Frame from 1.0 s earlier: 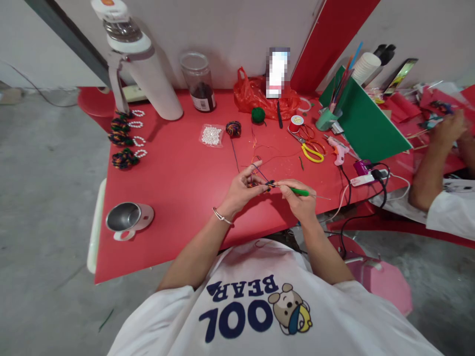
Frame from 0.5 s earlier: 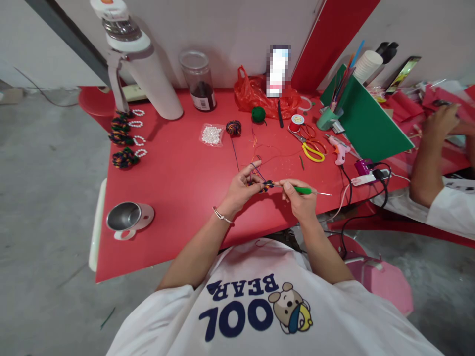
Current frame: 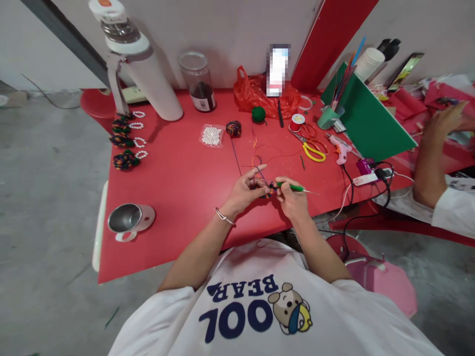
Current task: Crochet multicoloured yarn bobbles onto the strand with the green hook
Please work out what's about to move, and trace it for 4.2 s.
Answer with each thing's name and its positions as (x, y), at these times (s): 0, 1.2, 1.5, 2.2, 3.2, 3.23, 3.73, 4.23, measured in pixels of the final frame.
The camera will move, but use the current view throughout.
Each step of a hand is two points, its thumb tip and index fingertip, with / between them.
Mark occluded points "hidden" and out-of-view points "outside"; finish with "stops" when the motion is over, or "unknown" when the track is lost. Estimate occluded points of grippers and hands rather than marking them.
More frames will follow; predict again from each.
green crochet hook: (292, 187) (285, 190) (282, 187) stops
multicoloured crocheted bobble strand: (269, 189) (271, 193) (271, 189) (256, 189) (262, 193) stops
yellow-handled scissors: (310, 147) (310, 147) (310, 147) (310, 147) (310, 147) (310, 147) (303, 144) (392, 105)
thin red thread: (272, 161) (272, 161) (272, 161) (272, 161) (260, 168) stops
left hand: (271, 189)/(266, 165) (260, 195)/(267, 192) (253, 185)/(261, 177) (238, 194)/(244, 194) (239, 169)/(239, 161) (239, 170)/(238, 163) (234, 169)/(235, 172) (234, 170)/(237, 164)
right hand: (282, 182)/(275, 181) (284, 184)/(281, 176) (297, 187)/(289, 172) (267, 197)/(260, 187) (291, 189)/(285, 183) (294, 186)/(289, 180) (307, 148)/(309, 142) (338, 124)/(349, 122)

